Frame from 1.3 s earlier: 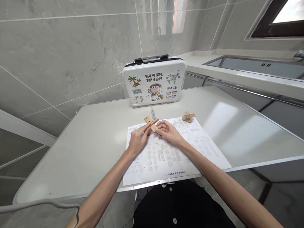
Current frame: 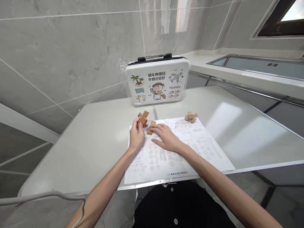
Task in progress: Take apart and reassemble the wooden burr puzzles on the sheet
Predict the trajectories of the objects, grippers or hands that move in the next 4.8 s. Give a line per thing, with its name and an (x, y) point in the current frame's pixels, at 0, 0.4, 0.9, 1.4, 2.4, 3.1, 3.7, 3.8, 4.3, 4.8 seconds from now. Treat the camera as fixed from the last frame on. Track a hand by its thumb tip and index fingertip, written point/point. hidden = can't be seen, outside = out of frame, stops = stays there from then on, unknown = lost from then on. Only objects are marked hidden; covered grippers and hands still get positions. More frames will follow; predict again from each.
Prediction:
dark wooden cross burr puzzle: (143, 118) (144, 118) (148, 120) (149, 121) (152, 122) (154, 125) (156, 128) stops
dark notched wooden piece: (151, 128) (156, 131) (158, 129) (158, 132) (161, 121) (161, 125) hidden hidden hidden hidden
left hand: (142, 122)/(143, 118) (144, 122)/(144, 118) (146, 126)/(148, 120) (146, 126)/(149, 121) (149, 128)/(153, 123) (154, 132)/(151, 119) (159, 137)/(155, 119) (158, 133)/(154, 120) (158, 133)/(153, 122) (162, 137)/(152, 120)
right hand: (152, 140)/(149, 132) (154, 138)/(155, 133) (156, 138)/(155, 125) (155, 139)/(153, 129) (164, 120)/(161, 118) (157, 129)/(157, 122) (159, 128)/(157, 125) (159, 127)/(157, 126) (162, 123)/(155, 126) unknown

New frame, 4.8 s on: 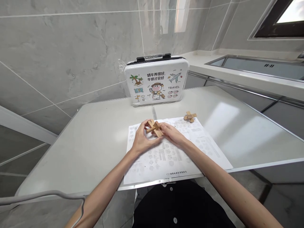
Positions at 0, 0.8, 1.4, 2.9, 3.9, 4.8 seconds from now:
dark wooden cross burr puzzle: (155, 128) (162, 118) (175, 115) (178, 114) stops
left hand: (161, 137)/(152, 120) (157, 133)/(147, 118) (155, 131)/(149, 121) (156, 133)/(156, 137) (154, 134)/(153, 138) (150, 131)/(150, 135)

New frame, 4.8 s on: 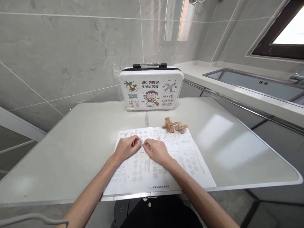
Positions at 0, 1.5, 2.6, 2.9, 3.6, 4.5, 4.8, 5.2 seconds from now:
light wooden burr puzzle: (181, 128) (181, 128) (185, 132) (186, 134) (155, 172) (164, 165) (164, 165) (161, 162)
left hand: (140, 141)/(139, 144) (149, 166)/(148, 170) (149, 166)/(148, 170) (149, 166)/(148, 170) (159, 184)/(159, 160) (170, 174)/(160, 155) (169, 171)/(158, 154) (164, 167)/(154, 151)
right hand: (145, 145)/(145, 148) (176, 148)/(176, 152) unknown

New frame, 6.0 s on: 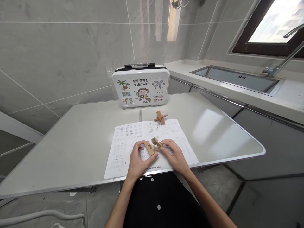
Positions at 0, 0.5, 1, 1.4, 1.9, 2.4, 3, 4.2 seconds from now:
light wooden burr puzzle: (152, 146) (155, 149) (155, 149) (156, 149) (132, 133) (120, 129) hidden (117, 129)
left hand: (156, 154)/(148, 144) (156, 156)/(145, 150) (159, 157)/(150, 143) (163, 155)/(156, 139) (139, 136)/(131, 127) (126, 130)/(119, 123) (133, 129)/(131, 121) (142, 130)/(142, 129)
right hand: (161, 147)/(159, 146) (165, 146)/(165, 144) (162, 150)/(162, 149) (165, 147)/(161, 150) (165, 147)/(163, 149) (165, 147)/(163, 149) (162, 144)/(161, 145) (154, 118)/(157, 120)

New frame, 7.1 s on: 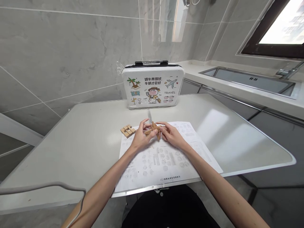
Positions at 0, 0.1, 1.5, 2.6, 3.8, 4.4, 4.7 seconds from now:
dark wooden cross burr puzzle: (155, 130) (155, 131) (162, 125) (155, 133) (163, 132) (165, 131) (169, 128)
dark notched wooden piece: hidden hidden (156, 125) (153, 136) (158, 134) stops
left hand: (156, 130)/(150, 119) (155, 128)/(149, 118) (138, 134)/(135, 124) (153, 134)/(149, 143) stops
right hand: (160, 128)/(155, 125) (159, 128)/(156, 124) (166, 120)/(165, 124) (160, 127)/(157, 131) (163, 129)/(159, 128) (164, 130)/(161, 127) (167, 126)/(162, 126)

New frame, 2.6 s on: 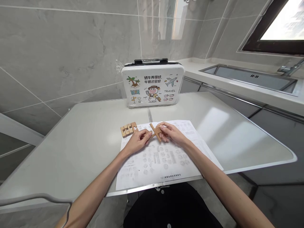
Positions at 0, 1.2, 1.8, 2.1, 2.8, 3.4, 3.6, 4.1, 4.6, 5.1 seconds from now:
dark wooden cross burr puzzle: (155, 132) (163, 130) (165, 130) (169, 126) (160, 130) (159, 130) (156, 131) (153, 132) (145, 126) (144, 124)
dark notched wooden piece: (153, 134) (158, 133) (158, 132) (158, 131) (151, 131) (150, 132) (150, 133) (149, 135) (141, 129) (139, 125)
left hand: (153, 133)/(149, 141) (153, 134)/(149, 141) (153, 133)/(150, 141) (153, 132)/(150, 141) (151, 136)/(150, 133) (150, 137)/(148, 132) (153, 138)/(150, 133) (156, 140)/(150, 134) (148, 132)/(145, 125) (151, 136)/(149, 136)
right hand: (160, 126)/(157, 130) (163, 128)/(159, 127) (164, 129)/(161, 126) (167, 124)/(162, 124) (161, 133)/(157, 129) (157, 132)/(156, 129) (155, 133)/(154, 129) (155, 133)/(152, 132) (153, 136)/(149, 132) (156, 134)/(152, 135)

